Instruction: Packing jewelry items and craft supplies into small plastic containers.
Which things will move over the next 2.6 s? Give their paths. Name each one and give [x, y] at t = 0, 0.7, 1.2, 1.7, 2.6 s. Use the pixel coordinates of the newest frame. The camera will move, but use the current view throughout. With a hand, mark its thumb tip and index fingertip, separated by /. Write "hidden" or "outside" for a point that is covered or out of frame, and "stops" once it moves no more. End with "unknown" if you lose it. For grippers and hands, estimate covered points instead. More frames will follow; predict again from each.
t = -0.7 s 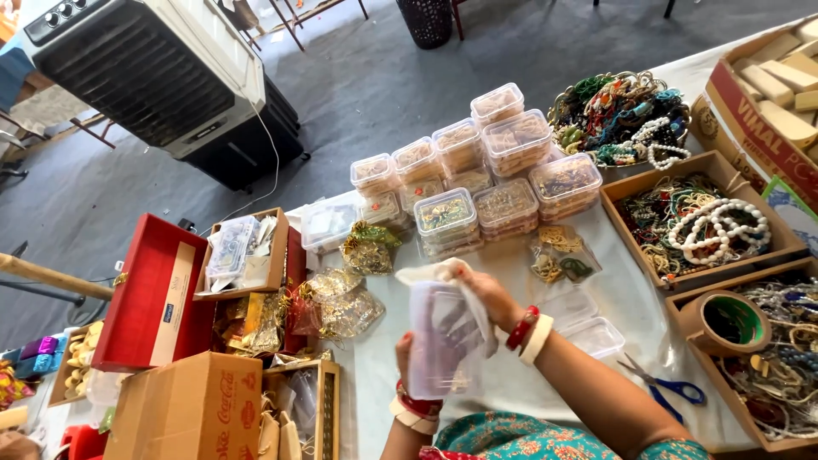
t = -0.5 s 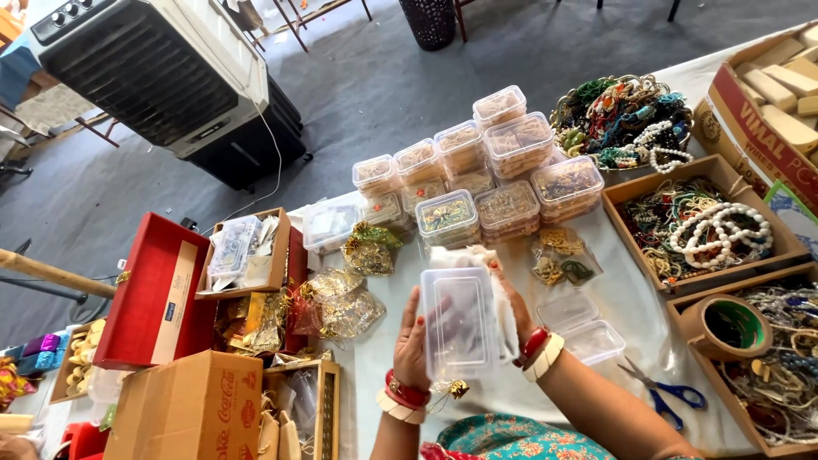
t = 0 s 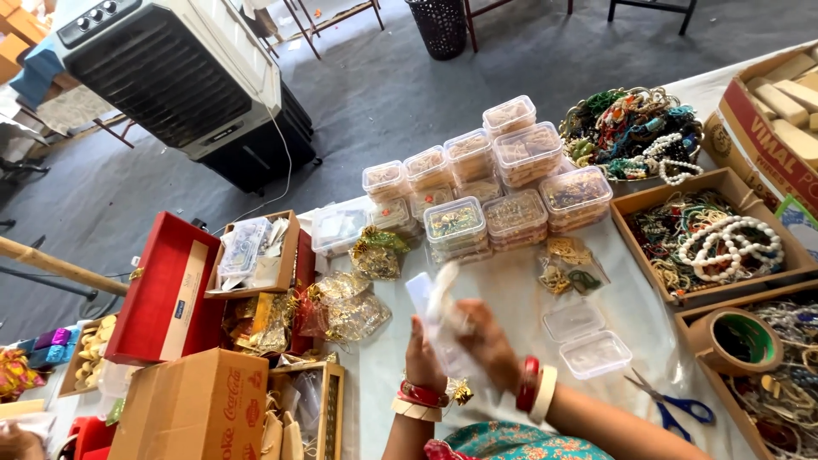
clear hinged plastic box: [437, 326] [412, 336] [425, 339] [462, 326] [518, 303]
white wiping cloth: [444, 300] [425, 328] [533, 371] [568, 384] [568, 384]
left hand: [419, 320]/[430, 298] [386, 333]/[418, 305] [390, 337]/[423, 304] [469, 329]/[426, 318] [434, 358]/[425, 341]
right hand: [463, 324]/[456, 304] [440, 363]/[424, 331] [522, 359]/[520, 343] [483, 356]/[482, 328] [535, 301]/[535, 298]

